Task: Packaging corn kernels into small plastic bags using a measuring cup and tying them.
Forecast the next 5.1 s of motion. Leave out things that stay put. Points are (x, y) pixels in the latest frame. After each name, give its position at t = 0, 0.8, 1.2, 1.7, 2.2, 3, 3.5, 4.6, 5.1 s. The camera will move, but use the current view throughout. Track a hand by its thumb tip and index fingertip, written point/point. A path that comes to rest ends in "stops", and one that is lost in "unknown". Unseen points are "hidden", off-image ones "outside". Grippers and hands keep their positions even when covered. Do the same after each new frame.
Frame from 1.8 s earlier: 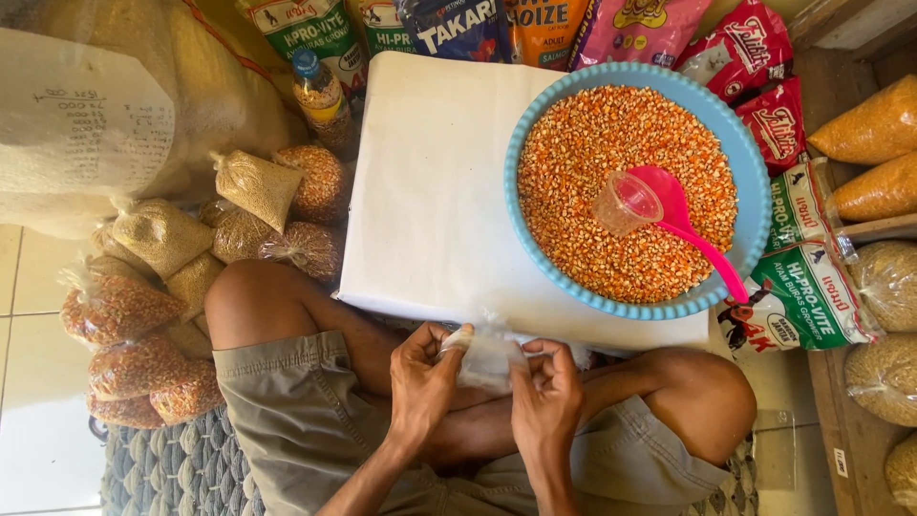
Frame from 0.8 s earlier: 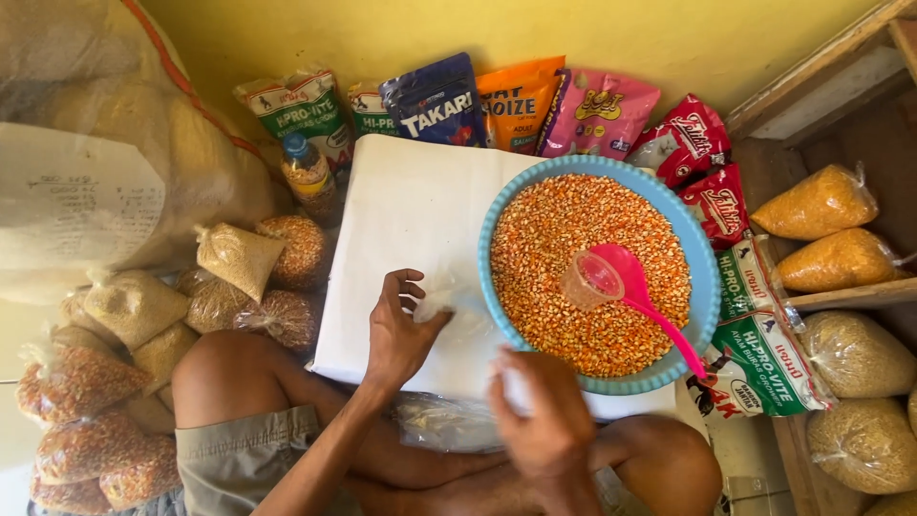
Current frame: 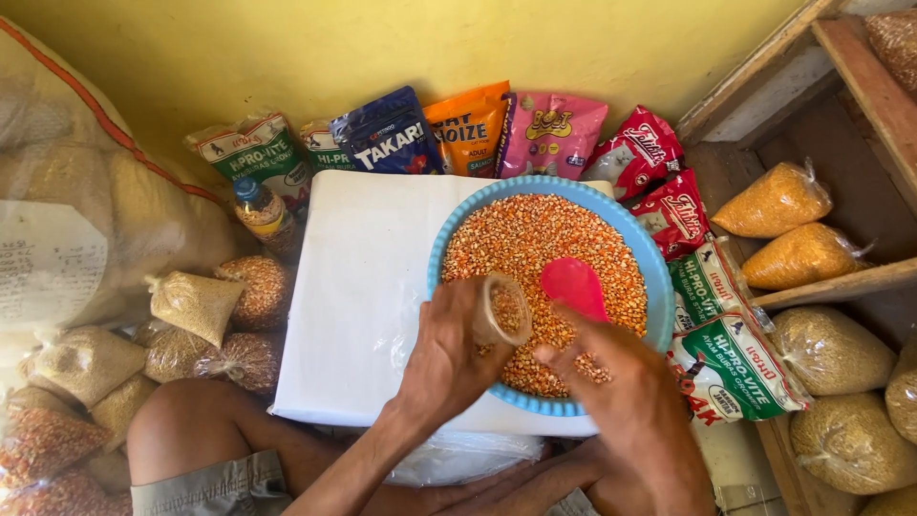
clear plastic measuring cup: (500, 311) (477, 262) (483, 260) (502, 272) (511, 283) (507, 277) stops
pink plastic scoop: (577, 294) (528, 227) (568, 283) (596, 281) (572, 276) (574, 282) (591, 277) (569, 282) (594, 275)
left hand: (509, 336)/(495, 289) (519, 269)/(463, 244) (511, 282)/(469, 243) (521, 293)/(485, 253) (527, 311)/(499, 261) (524, 302)/(489, 252) (524, 300)/(486, 252) (522, 297)/(484, 248) (525, 306)/(488, 253)
right hand: (553, 352)/(561, 311) (561, 251)/(567, 244) (590, 294)/(596, 325) (635, 298)/(628, 336) (603, 293)/(618, 339) (595, 297)/(602, 318) (631, 303)/(618, 320) (588, 299)/(594, 327) (632, 305)/(621, 313)

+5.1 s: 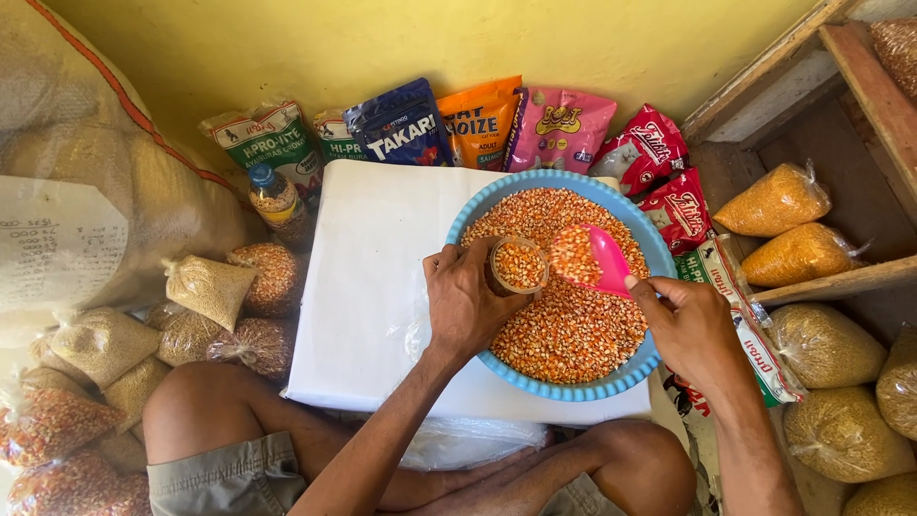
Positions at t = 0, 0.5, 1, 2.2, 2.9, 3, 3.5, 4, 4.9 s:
clear plastic measuring cup: (517, 267) (518, 270) (516, 269) (515, 270) (514, 268) (516, 269) (510, 269) (512, 266) (437, 445)
pink plastic scoop: (602, 265) (569, 257) (572, 273) (576, 250) (579, 247) (586, 245) (550, 266) (595, 268) (586, 298)
left hand: (536, 293)/(500, 243) (536, 299)/(500, 248) (543, 298)/(495, 249) (533, 294)/(500, 247) (534, 294)/(499, 246) (532, 294)/(500, 246) (531, 294)/(500, 245) (533, 293)/(494, 240) (442, 474)/(435, 410)
right hand: (638, 294)/(627, 302) (594, 288)/(600, 283) (603, 308)/(612, 287) (602, 282)/(608, 283) (602, 272)/(607, 272) (606, 273)/(613, 272) (583, 293)/(583, 299) (623, 299)/(628, 312) (416, 490)/(448, 393)

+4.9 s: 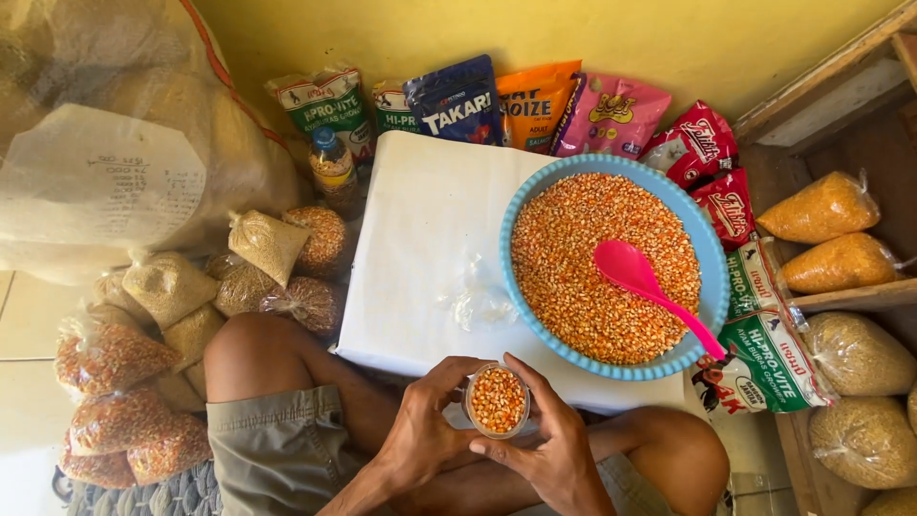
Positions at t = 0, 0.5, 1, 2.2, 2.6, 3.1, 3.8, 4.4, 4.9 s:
small clear plastic bag: (476, 301) (476, 301) (456, 323) (442, 314) stops
clear plastic measuring cup: (497, 400) (504, 371) (477, 359) (458, 333) (459, 328) (448, 319) (447, 314) (442, 312) (439, 312)
left hand: (502, 426)/(497, 367) (475, 312)/(467, 274) (456, 330)/(462, 313) (437, 315)/(432, 315) (438, 308)/(434, 310) (423, 295)/(421, 301) (432, 296)/(429, 300) stops
right hand: (475, 438)/(507, 354) (489, 401)/(520, 342) (465, 388)/(488, 336) (453, 367)/(472, 303) (456, 360)/(472, 296) (449, 349)/(459, 283) (455, 344)/(456, 280) (459, 339)/(445, 280) (460, 333)/(436, 275)

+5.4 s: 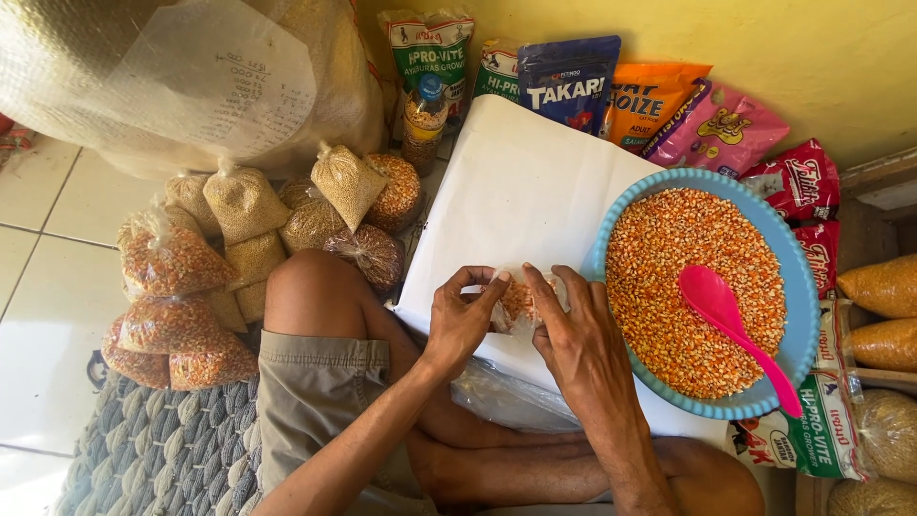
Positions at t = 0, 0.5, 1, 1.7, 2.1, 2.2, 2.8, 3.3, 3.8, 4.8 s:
clear plastic measuring cup: (527, 298) (528, 298) (525, 299) (533, 302) (547, 306) (556, 311) (645, 318) (712, 257) (715, 254) (701, 275)
pink plastic scoop: (722, 312) (722, 312) (722, 312) (722, 312) (722, 312) (722, 312) (722, 312) (732, 288) (721, 287) (760, 283)
left hand: (510, 276)/(503, 281) (506, 273)/(502, 282) (502, 279)/(502, 280) (506, 284)/(499, 278) (498, 283)/(498, 276) (493, 282)/(491, 275) (665, 359)/(642, 285) (719, 285)/(707, 216) (729, 283)/(703, 221) (713, 311)/(695, 242)
right hand: (553, 326)/(528, 267) (566, 314)/(515, 272) (563, 313)/(501, 282) (554, 318)/(504, 295) (551, 324)/(547, 286) (543, 333)/(583, 289) (694, 388)/(738, 342) (768, 341)/(773, 337) (756, 309)/(742, 338) (806, 335)/(811, 326)

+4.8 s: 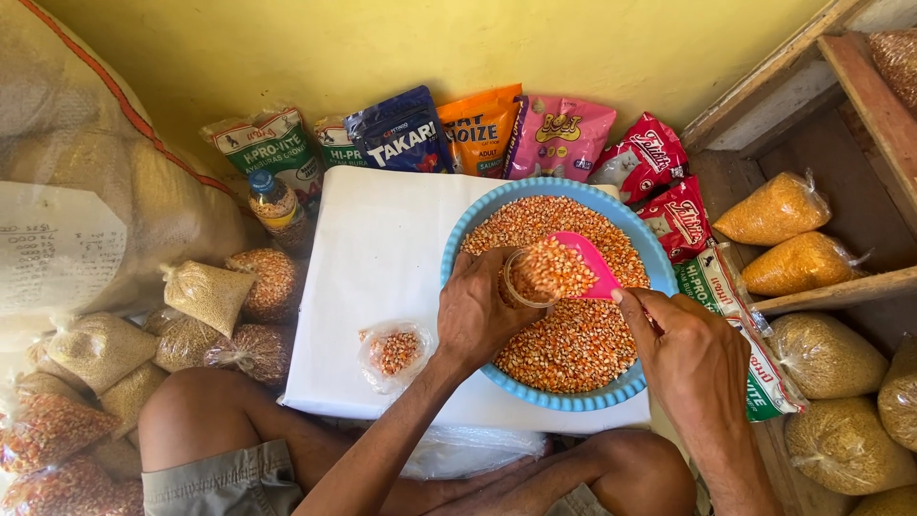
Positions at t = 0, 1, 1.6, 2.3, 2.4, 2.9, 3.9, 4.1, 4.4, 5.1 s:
pink plastic scoop: (579, 269) (589, 280) (580, 267) (591, 277) (604, 275) (574, 274) (578, 283) (549, 283) (569, 263) (596, 270)
right hand: (619, 307)/(630, 295) (632, 308)/(622, 317) (616, 307)/(633, 287) (623, 304)/(615, 312) (639, 303)/(629, 307) (613, 311)/(619, 306) (611, 330)/(620, 310) (583, 329)/(595, 306) (598, 308)/(610, 292) (622, 316)/(633, 304)

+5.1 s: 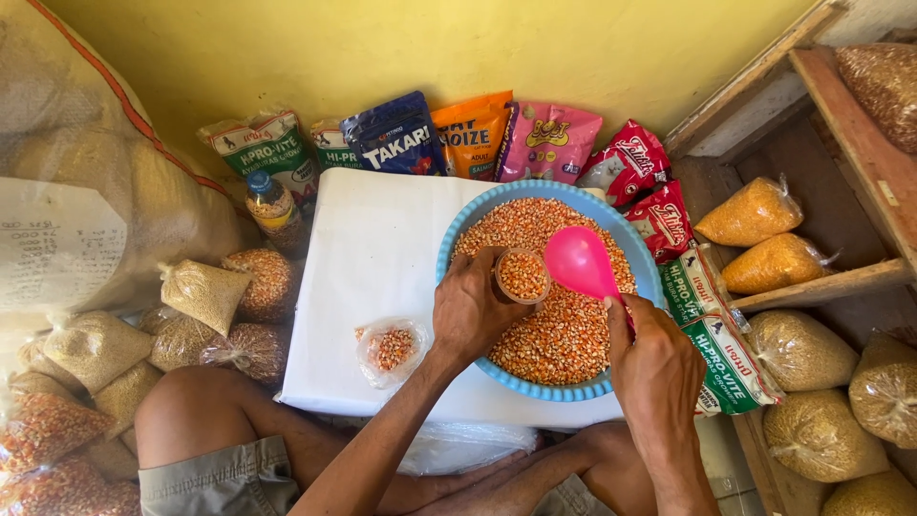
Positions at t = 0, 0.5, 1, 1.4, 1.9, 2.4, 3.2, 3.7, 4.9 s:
clear plastic measuring cup: (520, 277) (522, 280) (516, 285) (521, 280) (525, 277) (511, 305) (412, 445) (396, 381) (384, 366)
pink plastic scoop: (586, 268) (570, 266) (536, 279) (587, 269) (579, 301) stops
left hand: (538, 307)/(502, 254) (543, 311)/(507, 258) (540, 317)/(508, 265) (543, 312)/(505, 258) (545, 307)/(505, 248) (535, 350)/(501, 277) (410, 474)/(400, 406) (363, 343)/(350, 320) (352, 338)/(362, 342)
right hand: (611, 311)/(621, 299) (599, 315)/(598, 315) (581, 319)/(574, 332) (620, 310)/(614, 321) (603, 331)/(618, 324) (543, 387)/(590, 327) (397, 482)/(423, 394) (384, 417)/(409, 356) (378, 391)/(398, 334)

